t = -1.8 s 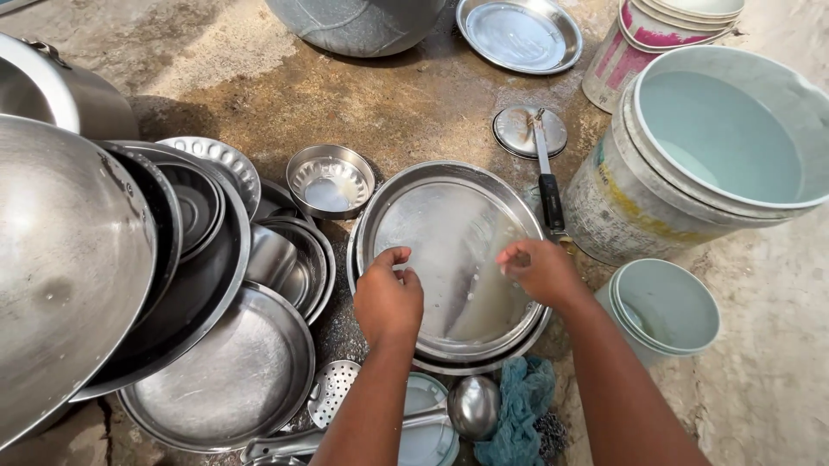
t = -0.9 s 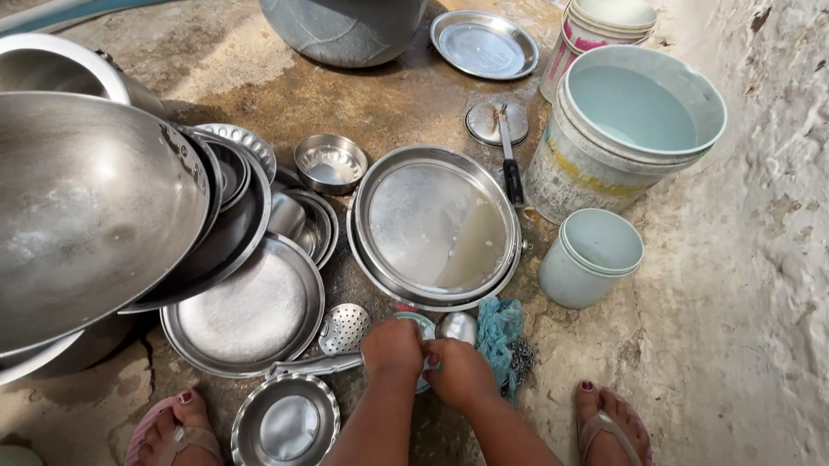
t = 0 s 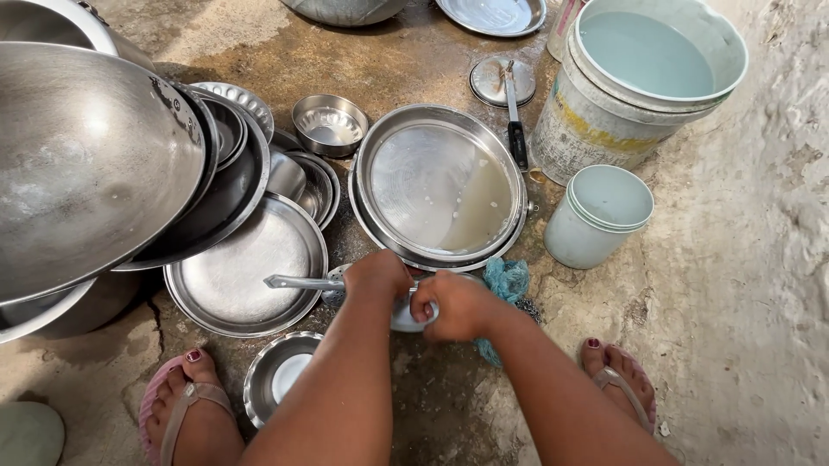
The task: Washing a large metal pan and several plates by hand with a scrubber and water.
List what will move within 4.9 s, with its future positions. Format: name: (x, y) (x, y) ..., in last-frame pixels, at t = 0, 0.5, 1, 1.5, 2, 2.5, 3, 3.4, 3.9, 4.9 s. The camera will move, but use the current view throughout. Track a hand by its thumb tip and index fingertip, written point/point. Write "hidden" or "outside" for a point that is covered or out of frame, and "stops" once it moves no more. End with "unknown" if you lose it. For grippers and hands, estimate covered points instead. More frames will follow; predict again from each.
round steel pan: (438, 184) (438, 184) (438, 184) (438, 184) (438, 184) (438, 184) (434, 183) (438, 176) (405, 116) (404, 114)
blue mesh scrubber: (505, 285) (505, 285) (505, 285) (505, 285) (505, 285) (505, 285) (502, 276) (533, 131) (520, 141) (501, 97)
white plastic lid: (412, 306) (475, 221) (624, 147) (627, 176) (651, 192) (651, 203) stops
steel ladle: (334, 283) (417, 289) stops
small pale plastic container: (597, 216) (597, 216) (597, 216) (601, 220) (624, 234) (632, 224) stops
left hand: (402, 290)/(403, 284) (441, 166)/(456, 200) (601, 138)/(573, 115) (612, 175)/(576, 160) (620, 211)/(615, 203) (405, 198)/(383, 169) (382, 209)/(358, 200) (385, 197)/(348, 162) (330, 134)/(321, 129) (328, 126)/(308, 121)
right hand: (433, 333)/(427, 321) (516, 194)/(501, 197) (661, 156)/(662, 146) (655, 201)/(675, 181) (666, 204)/(702, 185) (500, 241)/(515, 234) (515, 242)/(505, 235) (569, 121)/(559, 108) (564, 132)/(558, 115) (544, 67)/(533, 52)

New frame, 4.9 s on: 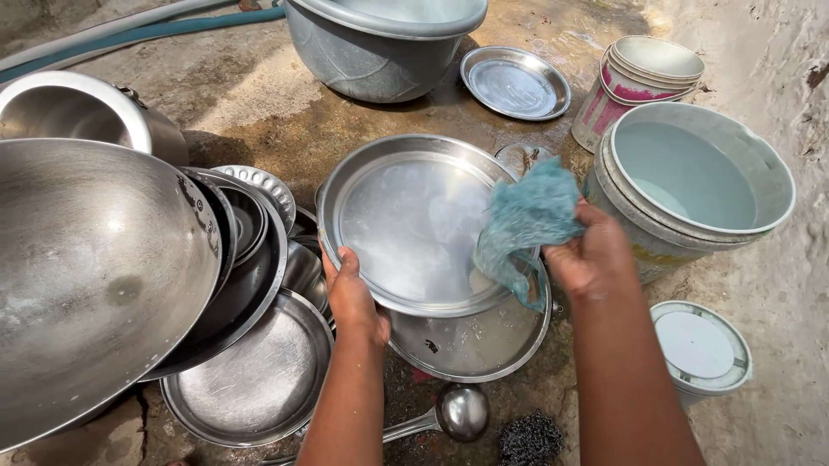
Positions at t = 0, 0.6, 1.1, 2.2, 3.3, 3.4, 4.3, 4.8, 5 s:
round steel pan: (425, 225) (494, 264) (410, 228) (440, 271) (481, 252) (478, 238) (583, 1) outside (496, 23)
blue mesh scrubber: (528, 223) (423, 215) (369, 242) (465, 251) (434, 228) (438, 236) (552, 94) (487, 130) hidden
left hand: (345, 249)/(326, 236) (400, 243)/(394, 226) (327, 238)/(313, 220) (343, 268)/(346, 255) (385, 228)/(389, 207) (376, 226)/(376, 206) (543, 82)/(358, 17) (386, 37)/outside (329, 56)/outside
right hand: (577, 201)/(565, 183) (405, 238)/(420, 205) (560, 290)/(560, 280) (470, 282)/(466, 257) (397, 245)/(405, 204) (396, 264)/(395, 224) (632, 170)/(581, 142) (557, 252)/(531, 195) (462, 327)/(429, 202)

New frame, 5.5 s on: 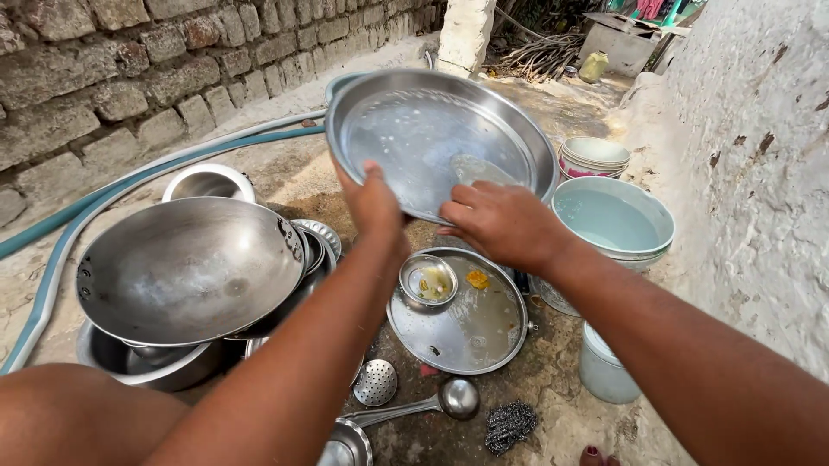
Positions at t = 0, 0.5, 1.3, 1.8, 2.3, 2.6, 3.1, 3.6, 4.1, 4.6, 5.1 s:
round steel pan: (442, 145) (444, 140) (444, 136) (442, 148) (434, 148) (463, 156) (422, 187) (460, 214) (482, 226) (498, 290) (468, 345)
blue mesh scrubber: hidden hidden hidden hidden hidden hidden (477, 225) (449, 226) (459, 237) (478, 302) (459, 363)
left hand: (371, 171)/(345, 153) (368, 162)/(347, 153) (365, 144)/(341, 135) (364, 156)/(340, 147) (350, 153)/(335, 145) (395, 172)/(362, 165) (354, 208)/(338, 206) (384, 216)/(376, 208) (405, 228)/(401, 221) (423, 301)/(425, 293) (400, 356)/(398, 355)
right hand: (444, 239)/(452, 220) (454, 224)/(459, 208) (432, 207)/(441, 192) (443, 213)/(453, 201) (447, 212)/(459, 197) (440, 211)/(446, 205) (510, 221)/(467, 211) (454, 199)/(452, 178) (476, 269)/(461, 237) (498, 330)/(485, 312) (540, 382)/(552, 383)

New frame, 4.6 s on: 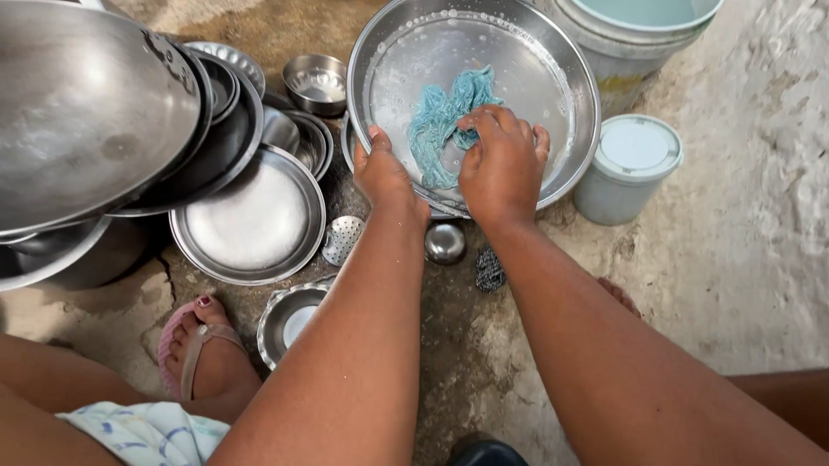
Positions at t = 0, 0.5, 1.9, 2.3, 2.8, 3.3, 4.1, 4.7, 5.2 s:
round steel pan: (473, 101) (438, 180) (437, 147) (449, 109) (449, 74) (423, 62) (453, 28) (462, 50) (447, 11)
blue mesh scrubber: (447, 123) (428, 202) (428, 202) (453, 124) (510, 80) (491, 36) (479, 17) (496, 68) (375, 69)
steel wool scrubber: (490, 269) (490, 269) (490, 269) (490, 269) (482, 170) (474, 59) hidden hidden hidden
left hand: (374, 127)/(375, 118) (356, 202)/(355, 202) (359, 169)/(358, 164) (349, 120)/(336, 112) (346, 86)/(327, 70) (324, 87)/(312, 80) (320, 37)/(328, 26) (333, 37)/(334, 27) (322, 21)/(326, 13)
right hand: (476, 151)/(458, 129) (521, 211)/(535, 210) (452, 154)/(450, 129) (454, 133)/(440, 122) (493, 67)/(519, 13) (490, 4)/outside (462, 0)/outside (506, 34)/(526, 6) (356, 67)/(333, 13)

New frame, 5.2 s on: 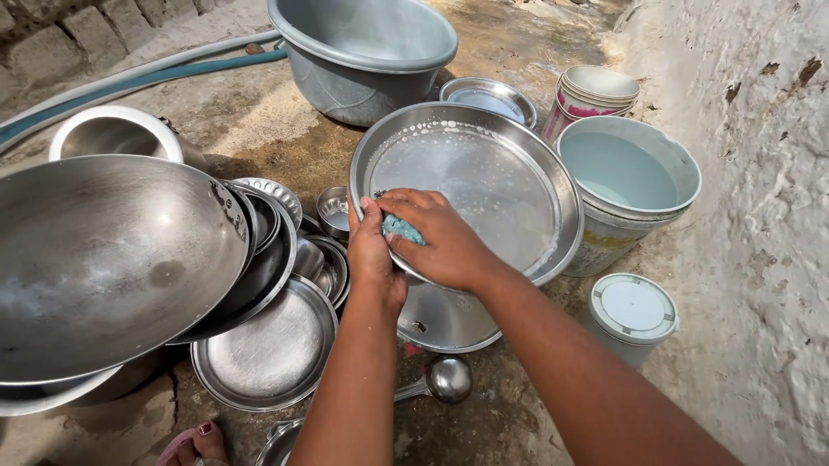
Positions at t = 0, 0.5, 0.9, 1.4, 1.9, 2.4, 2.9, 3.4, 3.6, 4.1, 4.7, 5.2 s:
round steel pan: (466, 197) outside outside (468, 15) (397, 42) (396, 30) (399, 46) (395, 54) (402, 50) (390, 60) (400, 94) (409, 99)
blue mesh scrubber: (403, 229) (470, 52) (476, 30) (443, 64) (484, 110) (489, 111) (492, 124) (462, 131) (445, 152) (482, 162) (496, 174) (473, 181)
left hand: (366, 201)/(368, 188) outside outside (358, 15)/outside (296, 64)/(305, 79) (337, 92)/(301, 69) (351, 99)/(310, 77) (362, 113)/(314, 100) (336, 92)/(273, 55) (303, 102)/(274, 79) (328, 121)/(290, 85) (348, 137)/(283, 104)
right hand: (389, 244)/(376, 201) (468, 124)/(434, 20) (468, 96)/(440, 6) (427, 96)/(421, 73) (472, 124)/(454, 84) (477, 115)/(462, 78) (486, 124)/(471, 92) (473, 124)/(443, 105) (466, 139)/(432, 111) (483, 154)/(453, 133) (516, 170)/(474, 155) (499, 176)/(457, 158)

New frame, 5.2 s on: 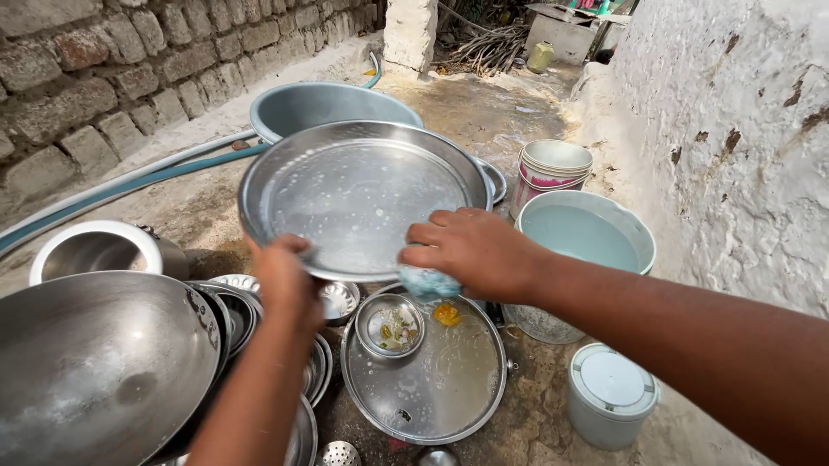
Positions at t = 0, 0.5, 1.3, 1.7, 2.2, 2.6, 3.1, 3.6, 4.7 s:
round steel pan: (365, 201) (362, 230) (419, 258) (435, 260) (432, 261) (393, 261) (387, 260) (392, 259) (392, 255)
blue mesh scrubber: (429, 281) (482, 252) (371, 289) (409, 196) (444, 207) (394, 292) (364, 302) (318, 307) (409, 339)
left hand: (305, 246)/(244, 218) (306, 274)/(262, 236) (318, 263)/(319, 243) (316, 245)/(337, 241) (315, 243)/(329, 243) (284, 257)/(295, 240) (270, 266)/(294, 248) (280, 262)/(296, 244) (314, 265)/(291, 249)
right hand: (453, 274)/(406, 266) (488, 237)/(455, 236) (378, 305)/(366, 275) (414, 199)/(416, 174) (446, 214)/(444, 185) (413, 316)/(378, 277) (373, 338)/(339, 300) (325, 335)/(300, 279) (403, 350)/(383, 327)

